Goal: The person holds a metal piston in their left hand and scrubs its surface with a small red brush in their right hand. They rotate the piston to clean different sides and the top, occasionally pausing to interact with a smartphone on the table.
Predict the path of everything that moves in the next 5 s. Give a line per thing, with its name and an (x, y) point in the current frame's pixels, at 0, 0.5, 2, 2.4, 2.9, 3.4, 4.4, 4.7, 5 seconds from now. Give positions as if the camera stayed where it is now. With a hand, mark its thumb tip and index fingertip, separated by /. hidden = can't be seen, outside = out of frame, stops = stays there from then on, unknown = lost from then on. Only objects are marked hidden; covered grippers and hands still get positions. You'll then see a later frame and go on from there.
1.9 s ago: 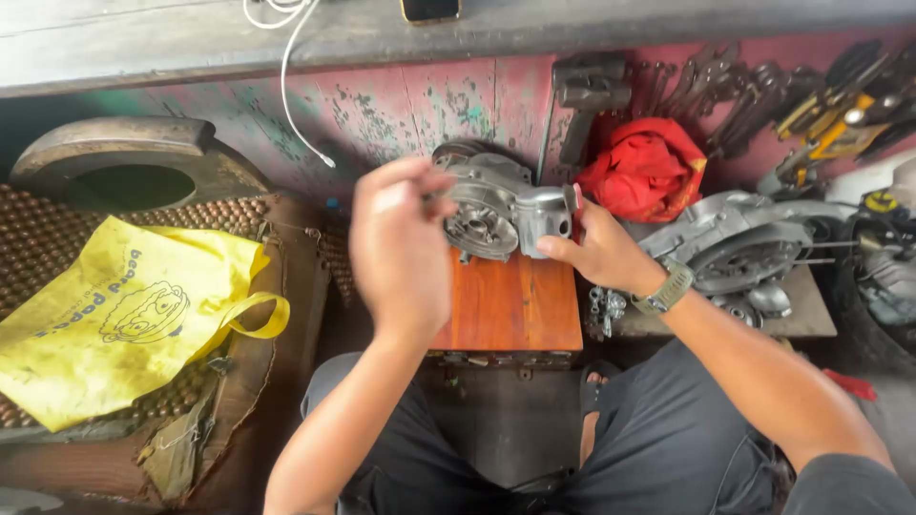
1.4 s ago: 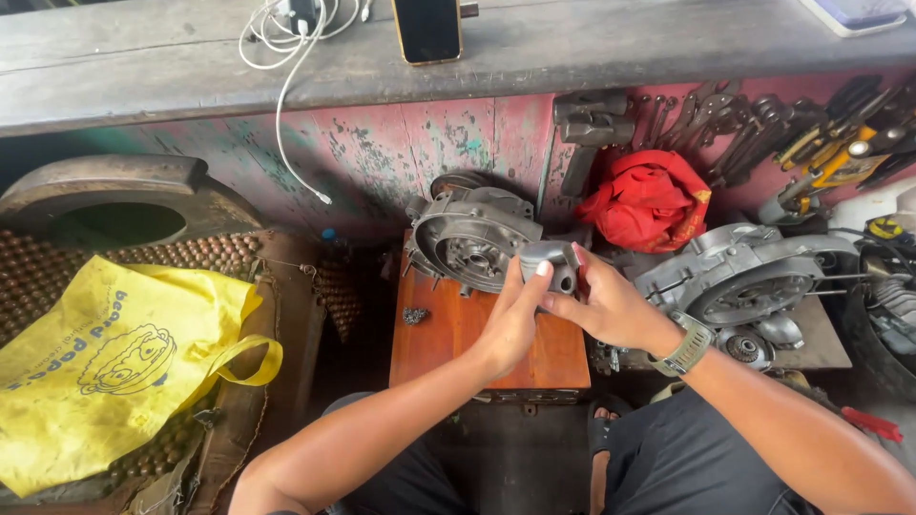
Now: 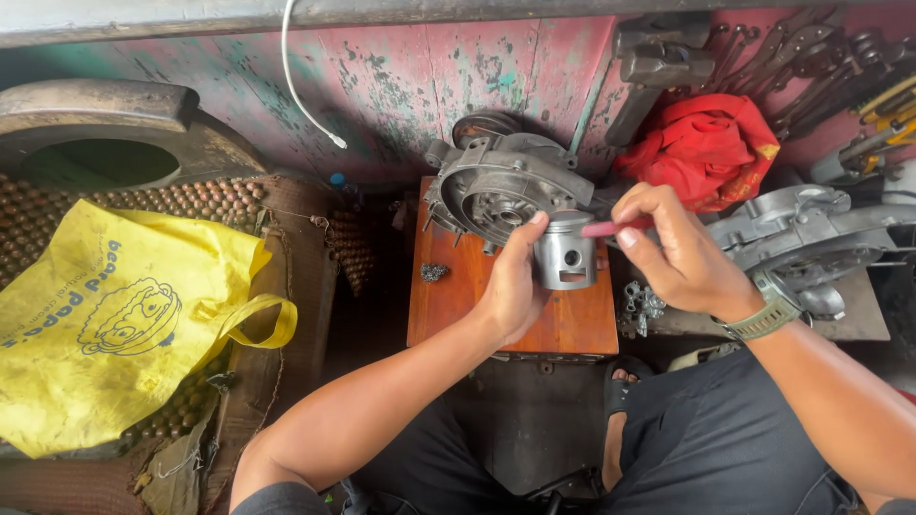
small red brush: (618, 226) (609, 250) (611, 252) (611, 247) (614, 247) (617, 244) (613, 257) stops
left hand: (542, 210)/(583, 220) (538, 207)/(591, 213) (529, 215)/(589, 218) (528, 214)/(587, 214) (538, 219)/(583, 223) (528, 211)/(594, 224) (551, 233)/(588, 235) (566, 241)/(582, 232) (561, 235)/(579, 228)
right hand: (619, 235)/(620, 224) (611, 250)/(603, 242) (617, 247)/(602, 241) (620, 242)/(608, 236) (622, 241)/(612, 237) (625, 239)/(612, 235) (622, 248)/(607, 245) stops

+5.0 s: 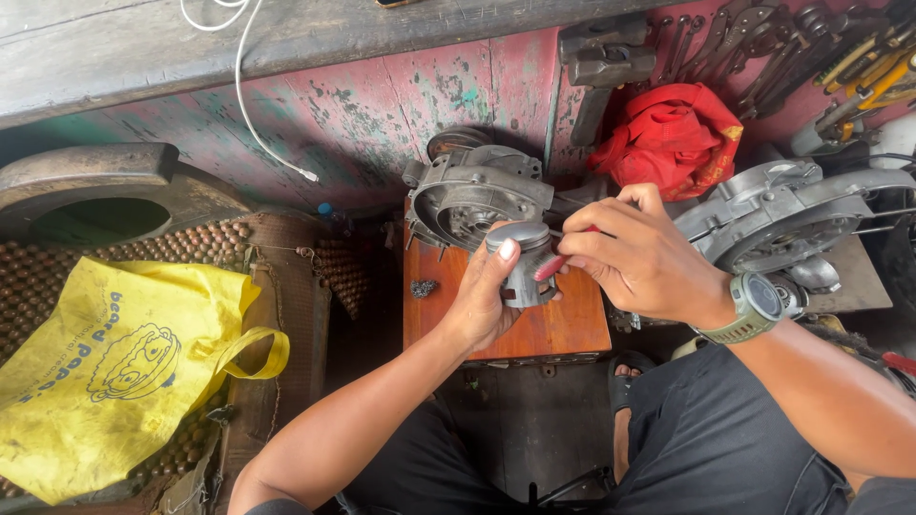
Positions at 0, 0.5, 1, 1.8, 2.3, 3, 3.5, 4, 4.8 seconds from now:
left hand: (509, 243)/(532, 233) (508, 237)/(548, 243) (504, 233)/(553, 246) (497, 234)/(552, 243) (483, 227)/(554, 241) (487, 228)/(557, 246) (488, 228)/(556, 239) stops

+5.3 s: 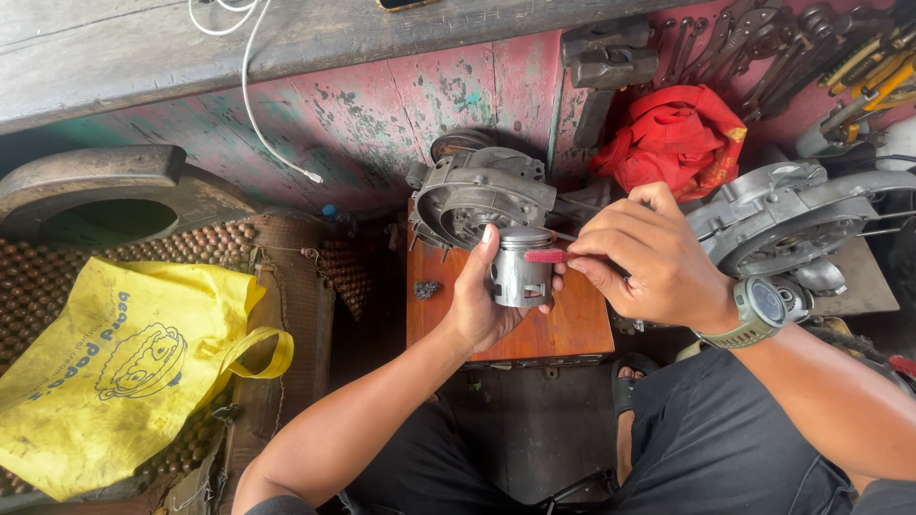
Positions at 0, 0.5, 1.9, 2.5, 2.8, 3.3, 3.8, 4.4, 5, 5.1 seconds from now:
small red brush: (564, 256) (558, 273) (558, 274) (556, 264) (560, 254) (551, 279) (560, 260) (559, 263) (554, 288) (559, 273)
left hand: (487, 230)/(557, 238) (483, 231)/(555, 229) (489, 235)/(552, 228) (487, 233)/(554, 229) (488, 234)/(557, 232) (485, 232)/(554, 229) (484, 234)/(555, 231) (484, 235)/(561, 237) (462, 229)/(558, 237) (465, 231)/(558, 236)
right hand: (571, 255)/(573, 255) (566, 269)/(561, 271) (574, 275)/(552, 269) (581, 263)/(554, 254) (585, 256)/(560, 247) (575, 277)/(548, 271) (585, 260)/(564, 254) (586, 262)/(564, 257) (580, 284)/(558, 282) (586, 268)/(564, 266)

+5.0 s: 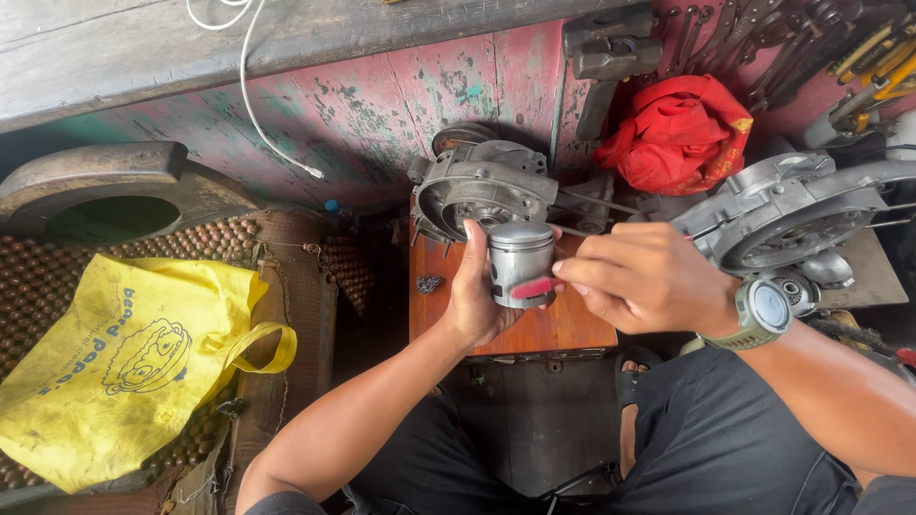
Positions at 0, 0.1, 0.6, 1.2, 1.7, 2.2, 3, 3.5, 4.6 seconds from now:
silver metal piston: (521, 265) (523, 265) (524, 272) (523, 276) stops
small red brush: (554, 282) (559, 267) (559, 291) (559, 293) (564, 285) (569, 271) (562, 290) (569, 271) (567, 280)
left hand: (462, 223)/(559, 231) (465, 225)/(559, 230) (474, 234)/(550, 224) (474, 233)/(556, 233) (475, 249)/(555, 239) (471, 253)/(556, 245) (469, 236)/(565, 243) (473, 239)/(564, 242) (481, 244)/(559, 237)
right hand: (581, 278)/(558, 276) (587, 262)/(564, 260) (586, 282)/(563, 285) (588, 281)/(562, 287) (589, 281)/(570, 283) (595, 265)/(575, 268) (583, 283)/(565, 283) (591, 264)/(573, 268) (587, 276)/(569, 274)

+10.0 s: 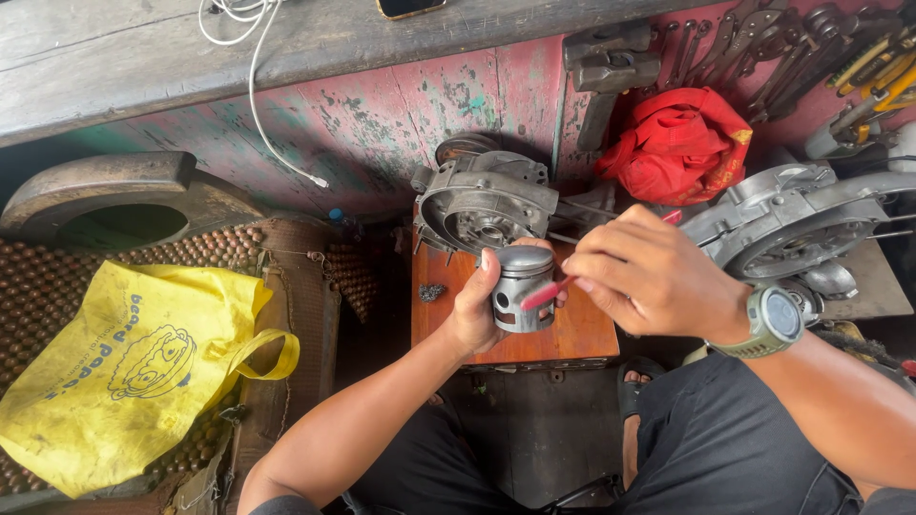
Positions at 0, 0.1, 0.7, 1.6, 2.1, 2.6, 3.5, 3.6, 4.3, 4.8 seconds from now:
silver metal piston: (522, 289) (524, 289) (522, 288) (513, 278) (466, 273) (456, 285) (462, 285) (462, 285) (468, 279) (464, 275)
small red brush: (565, 283) (564, 288) (564, 287) (578, 251) (524, 139) (476, 42) (477, 38) (477, 38) (480, 50) (484, 61)
left hand: (483, 251)/(553, 250) (485, 251)/(554, 248) (481, 251)/(552, 252) (467, 239)/(543, 242) (415, 242)/(487, 237) (404, 255)/(482, 250) (413, 254)/(488, 247) (412, 252)/(489, 246) (418, 247)/(491, 243) (411, 242)/(487, 242)
right hand: (577, 277)/(565, 274) (573, 282)/(561, 280) (573, 282)/(563, 279) (591, 250)/(577, 243) unknown

